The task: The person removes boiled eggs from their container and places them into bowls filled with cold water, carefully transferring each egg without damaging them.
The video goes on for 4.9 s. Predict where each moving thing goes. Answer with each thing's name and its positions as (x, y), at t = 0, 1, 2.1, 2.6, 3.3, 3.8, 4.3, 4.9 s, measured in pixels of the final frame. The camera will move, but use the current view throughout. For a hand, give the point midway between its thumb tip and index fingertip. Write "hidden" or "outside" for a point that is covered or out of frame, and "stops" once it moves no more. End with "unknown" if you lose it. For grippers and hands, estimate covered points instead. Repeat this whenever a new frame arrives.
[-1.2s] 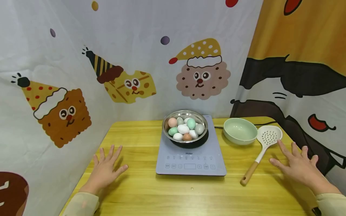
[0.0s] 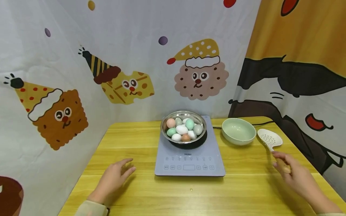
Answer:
white slotted spoon with wooden handle: (272, 151) (295, 137) (216, 116) (208, 118) (207, 121) (202, 126) (207, 130) (209, 132)
mint green egg: (190, 124) (190, 124) (190, 124) (190, 124) (185, 126) (183, 129) (180, 130) (183, 129)
white egg: (182, 130) (182, 130) (182, 130) (182, 130) (176, 128) (175, 126) (171, 126) (169, 128)
left hand: (135, 164) (161, 169) stops
right hand: (276, 159) (334, 147) (231, 121) (220, 124) (218, 126) (212, 139) (221, 130) (231, 132)

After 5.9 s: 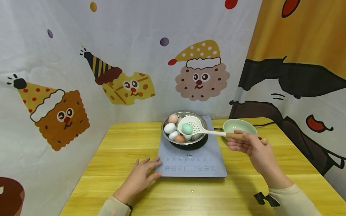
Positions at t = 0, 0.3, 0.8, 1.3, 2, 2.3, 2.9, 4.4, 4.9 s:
white slotted spoon with wooden handle: (214, 133) (231, 127) (265, 134) (263, 140) (260, 138) (260, 136) (266, 129) (191, 128) (189, 131)
mint green egg: (187, 129) (202, 119) (236, 125) (234, 133) stops
right hand: (240, 132) (260, 128) (294, 135) (288, 140) (280, 143) (276, 146) (281, 147) (206, 144) (203, 147)

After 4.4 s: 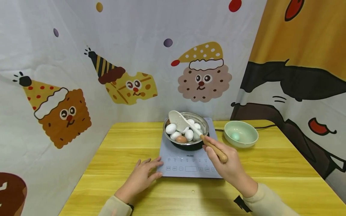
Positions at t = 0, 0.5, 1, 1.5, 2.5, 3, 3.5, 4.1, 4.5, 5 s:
white slotted spoon with wooden handle: (194, 128) (192, 131) (192, 135) (197, 138) (211, 134) (265, 135) (275, 140) (268, 139) (269, 133) (270, 132)
white egg: (171, 128) (171, 131) (173, 134) (173, 134) (183, 128) (235, 124) (247, 132) (241, 139) stops
right hand: (208, 144) (205, 147) (208, 155) (217, 144) (241, 136) (301, 139) (303, 143) (287, 144) (282, 147) (282, 150)

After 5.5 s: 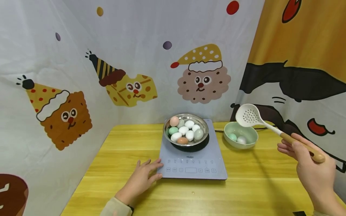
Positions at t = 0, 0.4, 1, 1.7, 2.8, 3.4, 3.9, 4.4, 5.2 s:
white slotted spoon with wooden handle: (271, 128) (219, 117) (196, 120) (191, 131) (197, 135) (226, 129) (275, 139) (274, 140) (267, 135)
pink egg: (174, 121) (174, 121) (174, 121) (171, 131) (177, 128) (199, 121) (244, 127) (245, 129) (234, 130)
right hand: (291, 137) (238, 128) (207, 133) (205, 146) (221, 134) (255, 130) (308, 143) (300, 142) (284, 142)

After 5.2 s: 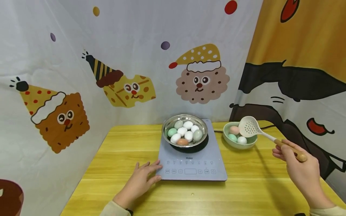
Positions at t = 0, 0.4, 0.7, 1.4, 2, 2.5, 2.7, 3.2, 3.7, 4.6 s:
white slotted spoon with wooden handle: (267, 136) (265, 123) (231, 126) (209, 138) (213, 131) (207, 132) (210, 131) (207, 132) (206, 134) (277, 137)
brown egg: (183, 142) (183, 142) (183, 142) (183, 142) (182, 142) (183, 142) (181, 142) (178, 142) (177, 132) (240, 128)
right hand: (284, 143) (274, 147) (256, 146) (231, 153) (238, 136) (230, 134) (232, 127) (231, 127) (234, 127) (309, 135)

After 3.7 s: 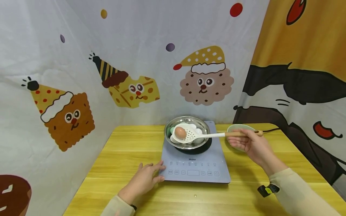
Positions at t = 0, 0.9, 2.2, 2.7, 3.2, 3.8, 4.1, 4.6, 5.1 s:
white slotted spoon with wooden handle: (210, 136) (281, 139) (277, 129) (219, 131) (195, 141) (199, 139) (202, 136) (204, 138) (215, 137)
brown egg: (180, 133) (244, 130) (244, 137) stops
white egg: (174, 139) (174, 139) (174, 139) (174, 139) (174, 139) (175, 142) (175, 142) (176, 137) (186, 131)
right hand: (238, 129) (314, 139) (294, 142) (242, 146) (210, 161) (216, 151) (221, 141) (230, 134) (248, 136)

